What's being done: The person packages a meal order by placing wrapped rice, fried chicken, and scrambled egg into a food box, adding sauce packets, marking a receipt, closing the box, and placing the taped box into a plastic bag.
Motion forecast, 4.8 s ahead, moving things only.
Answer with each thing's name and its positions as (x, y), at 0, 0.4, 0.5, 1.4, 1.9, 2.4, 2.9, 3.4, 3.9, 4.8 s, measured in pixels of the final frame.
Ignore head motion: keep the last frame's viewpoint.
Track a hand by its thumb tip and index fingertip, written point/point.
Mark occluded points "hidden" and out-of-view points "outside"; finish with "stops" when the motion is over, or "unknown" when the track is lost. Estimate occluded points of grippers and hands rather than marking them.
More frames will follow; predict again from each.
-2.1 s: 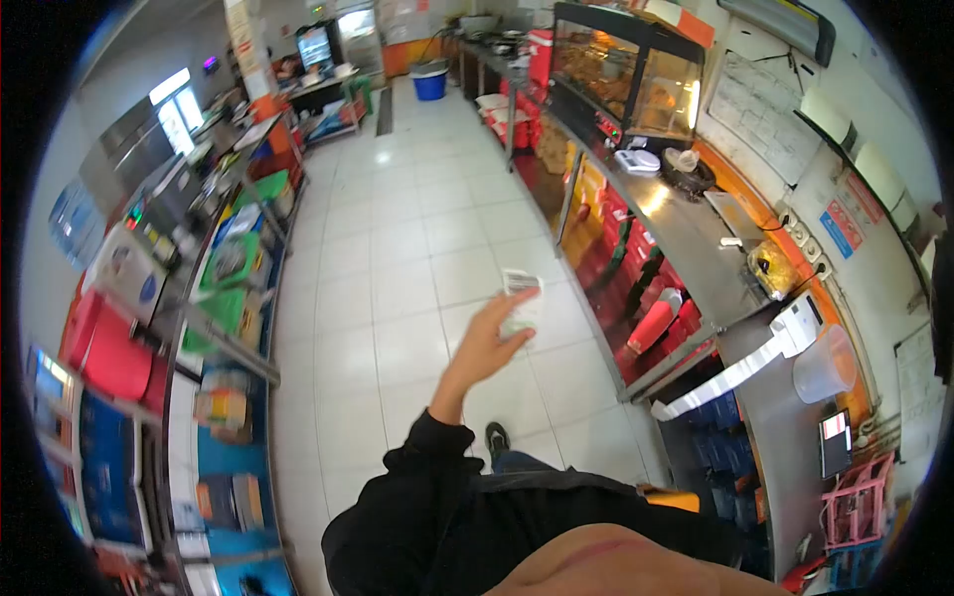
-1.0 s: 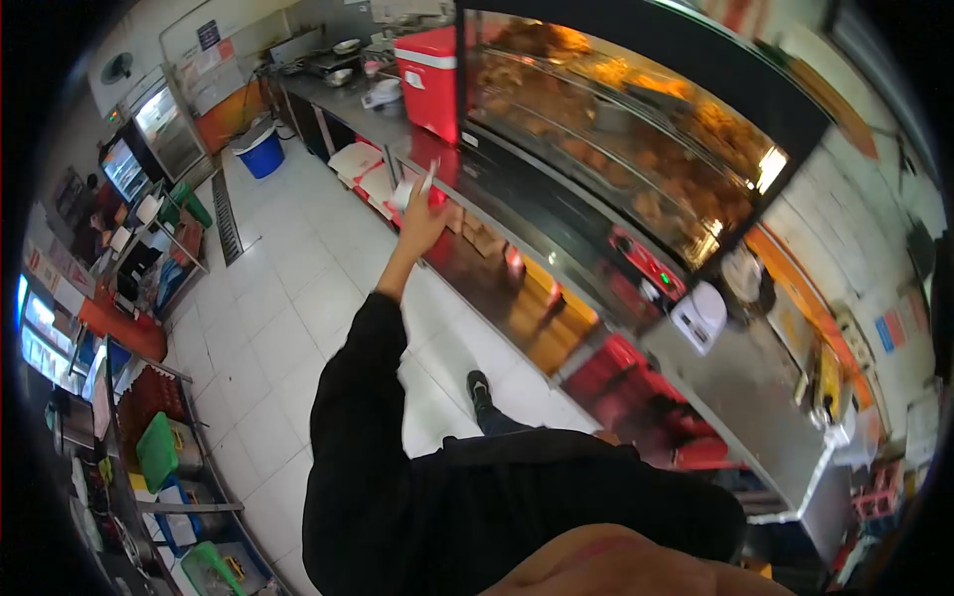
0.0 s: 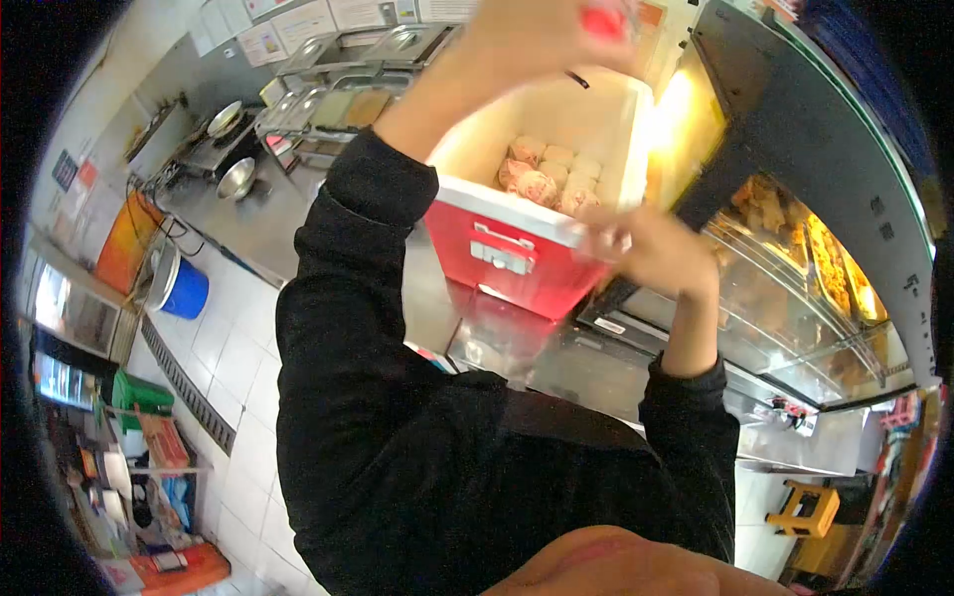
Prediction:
white paper order receipt: hidden hidden hidden hidden (743, 309) (836, 429) (905, 427) hidden hidden hidden
red cooler lid: (596, 27) (364, 50) (359, 74) outside (598, 185) stops
paper-wrapped rice ball: hidden hidden (538, 162) (486, 113) (768, 531) (819, 446) (824, 439) stops
left hand: (628, 29)/outside outside outside outside (750, 301)/(750, 278) (830, 438)/(835, 436) (900, 437)/(900, 437) unknown
right hand: (592, 246)/(574, 225) (531, 127)/(531, 125) (534, 147)/(535, 145) (564, 225)/(567, 185) (758, 543)/(778, 528) (819, 443)/(825, 442) (908, 445)/(913, 441) unknown

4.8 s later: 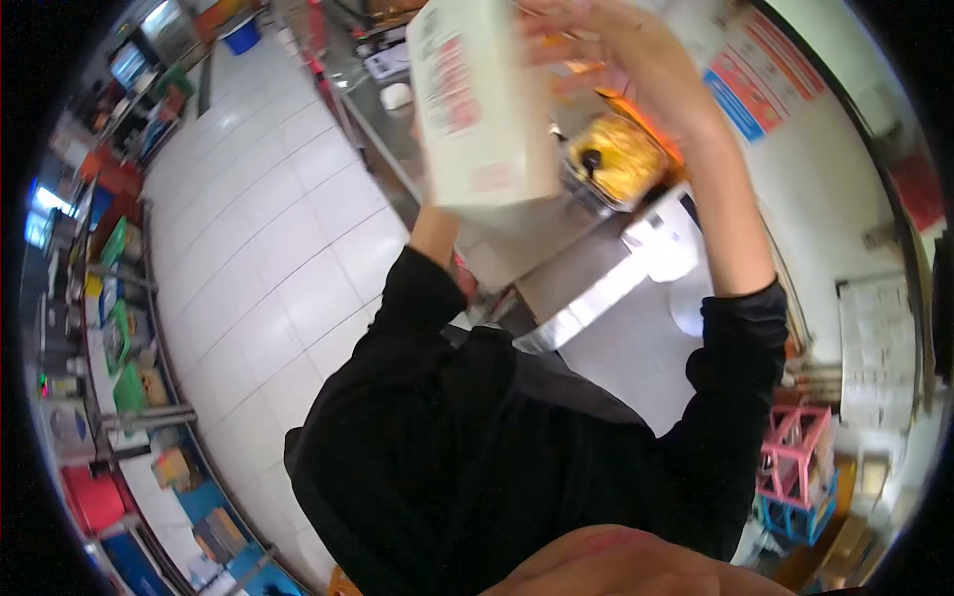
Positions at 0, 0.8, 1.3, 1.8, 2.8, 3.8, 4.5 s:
white paper order receipt: hidden hidden (418, 127) hidden hidden outside hidden
red and cream food box: (480, 104) (324, 138) (478, 207) (485, 155) stops
clear plastic glove: (465, 30) (465, 30) (465, 30) (473, 22) (295, 31) outside outside
left hand: (457, 114)/(480, 90) (279, 123)/(304, 123) (446, 111)/(448, 115) (470, 17)/(467, 17) (290, 52)/(292, 48) outside outside
right hand: outside/(533, 8) (369, 97)/(385, 80) (472, 190)/(467, 168) (498, 95)/(493, 91) (302, 8)/(299, 12) outside outside

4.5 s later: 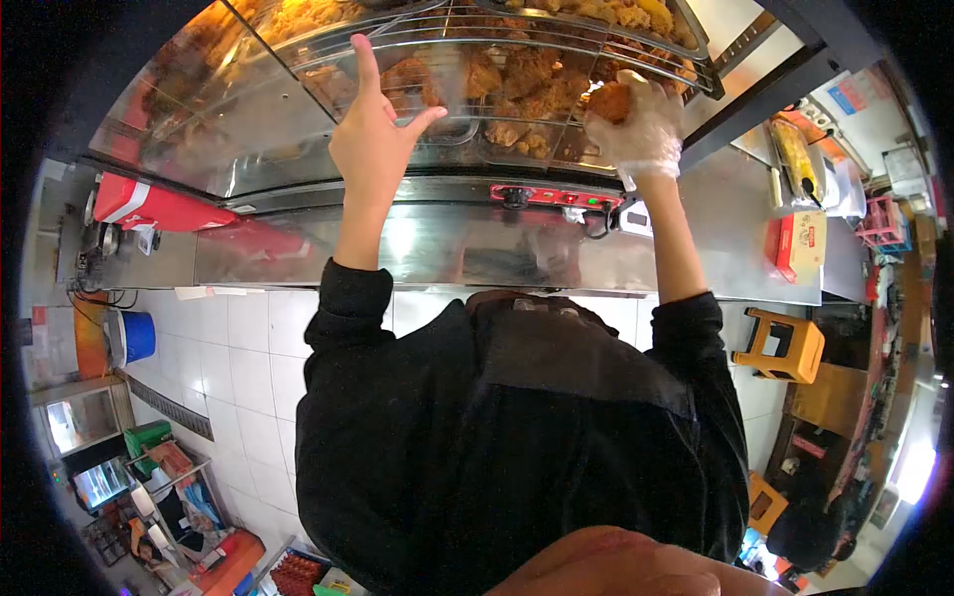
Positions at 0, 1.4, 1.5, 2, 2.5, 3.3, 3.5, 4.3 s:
white paper order receipt: hidden (723, 183) (791, 207) (805, 245) (766, 270) hidden hidden (855, 202)
clear plastic glove: (641, 131) (829, 288) (814, 259) (784, 227) (762, 241) (721, 227) (685, 230) (582, 97)
sliding glass warmer door: (335, 104) (797, 147) (862, 189) hidden hidden hidden hidden hidden
fried chicken piece: (608, 101) (838, 261) (829, 251) (808, 241) (789, 232) hidden hidden (798, 235)
left hand: (442, 112)/(348, 43) (732, 139)/(755, 111) (803, 170)/(826, 158) (807, 214)/(820, 196) (770, 239)/(778, 213) (807, 272)/(814, 233) (800, 236)/(797, 198) (865, 195)/(870, 164)
right hand: (601, 118)/(625, 80) (848, 274)/(844, 262) (836, 254)/(834, 246) (808, 226)/(808, 222) (787, 242)/(794, 237) (805, 237)/(818, 219) (794, 261)/(802, 235) (860, 201)/(847, 176)

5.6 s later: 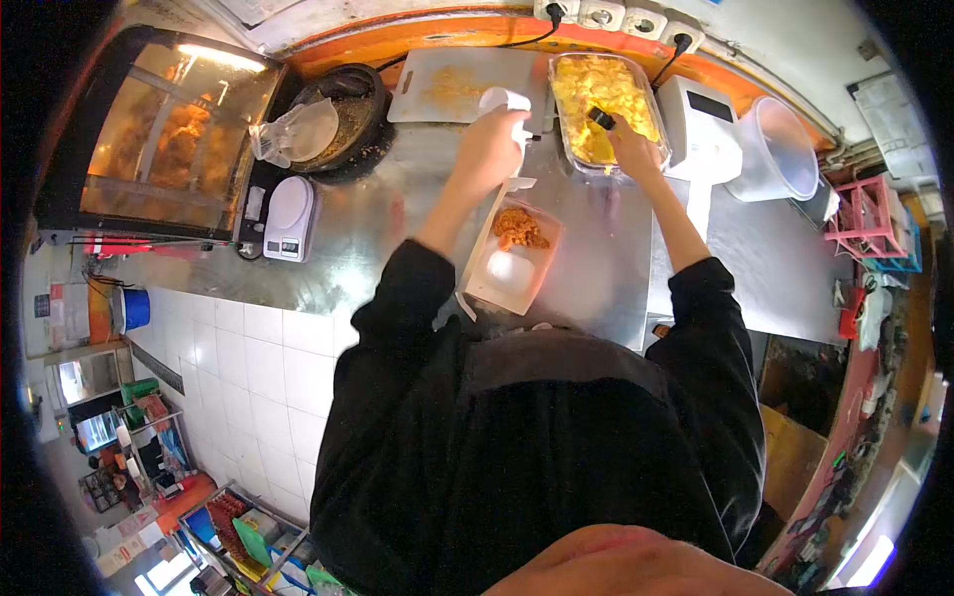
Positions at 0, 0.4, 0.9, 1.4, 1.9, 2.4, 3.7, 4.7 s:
white paper order receipt: (507, 113) (566, 91) (562, 90) (529, 101) (443, 174) (447, 182) hidden (340, 75)
black serving scoop: (601, 118) (591, 140) (596, 147) (620, 126) (526, 259) (524, 279) (605, 132) (605, 132)
scrambled egg portion: hidden hidden hidden (608, 125) (527, 250) (766, 305) stops
left hand: (521, 141)/(529, 104) (576, 166)/(571, 103) (582, 166)/(574, 99) (560, 183)/(540, 106) (456, 225)/(463, 184) (462, 225)/(470, 197) (312, 94)/(311, 89) (373, 101)/(356, 69)
right hand: (607, 136)/(612, 120) (603, 154)/(604, 136) (613, 162)/(602, 144) (637, 129)/(650, 141) (549, 261)/(540, 254) (546, 303)/(536, 272) (581, 258)/(583, 239) (543, 252)/(565, 227)

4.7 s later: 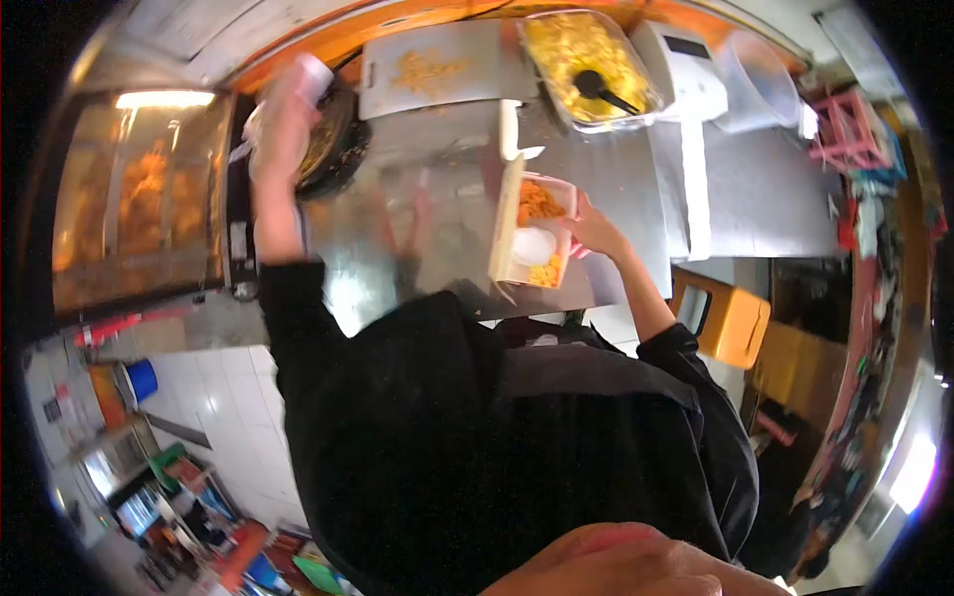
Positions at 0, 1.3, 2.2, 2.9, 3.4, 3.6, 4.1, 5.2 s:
white paper order receipt: (310, 77) (795, 137) (830, 112) (836, 128) (795, 179) (801, 178) (812, 174) (821, 174)
red and cream food box: (534, 228) (810, 213) (810, 213) (810, 213) (813, 217) (802, 211) (828, 211) (842, 209)
left hand: (357, 97)/(325, 69) (798, 151)/(804, 139) (833, 133)/(824, 88) (838, 141)/(830, 104) (802, 203)/(801, 180) (787, 188)/(784, 178) (818, 185)/(813, 182) (827, 182)/(823, 179)
right hand: (562, 221)/(575, 191) (834, 174)/(850, 168) (766, 120)/(751, 111) (741, 91)/(734, 82) (841, 214)/(835, 210) (781, 220)/(773, 217) (836, 182)/(836, 176) (831, 166)/(830, 164)

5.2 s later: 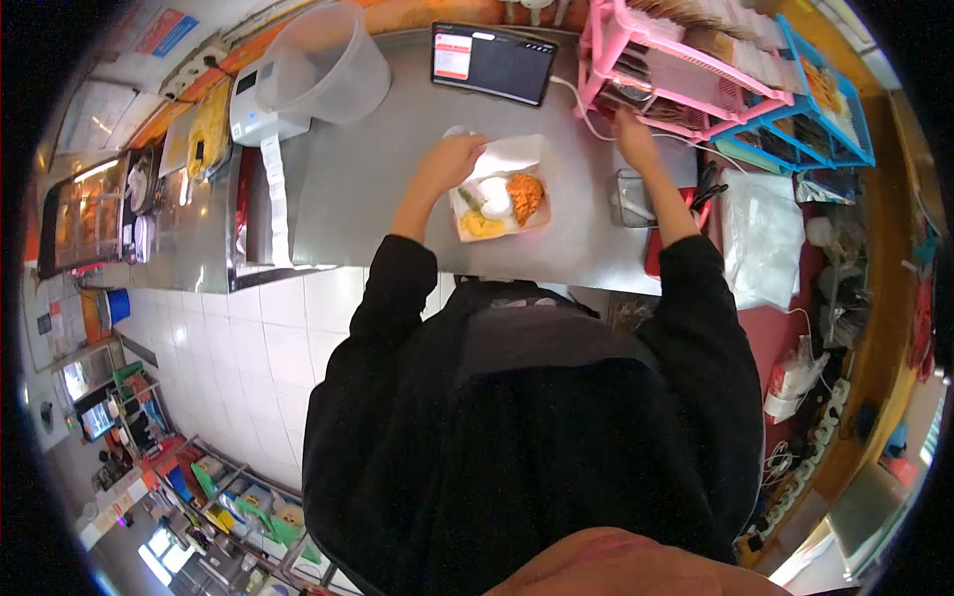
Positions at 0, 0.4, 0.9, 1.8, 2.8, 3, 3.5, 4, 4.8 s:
white paper order receipt: (459, 134) (455, 128) (405, 141) (392, 168) (386, 194) (383, 193) (381, 188) (350, 179) (354, 184)
red and cream food box: (501, 191) (500, 192) (476, 188) stops
red-orange sauce packet: hidden (499, 196) (489, 172) stops
black pen: hidden hidden hidden (685, 200) (470, 236) (450, 250) (451, 255) (500, 228) (476, 256)
left hand: (483, 146)/(488, 141) (487, 150)/(492, 139) (418, 149)/(413, 126) (412, 205)/(384, 135) (406, 257)/(381, 149) (405, 257)/(380, 145) (406, 247)/(371, 140) (379, 220)/(351, 160) (380, 233)/(363, 165)
right hand: (617, 123)/(618, 120) (514, 186)/(506, 182) (682, 188)/(701, 183) (711, 186)/(728, 179) (415, 213)/(411, 206) (404, 234)/(398, 225) (411, 233)/(406, 227) (504, 222)/(496, 206) (447, 241)/(452, 221)

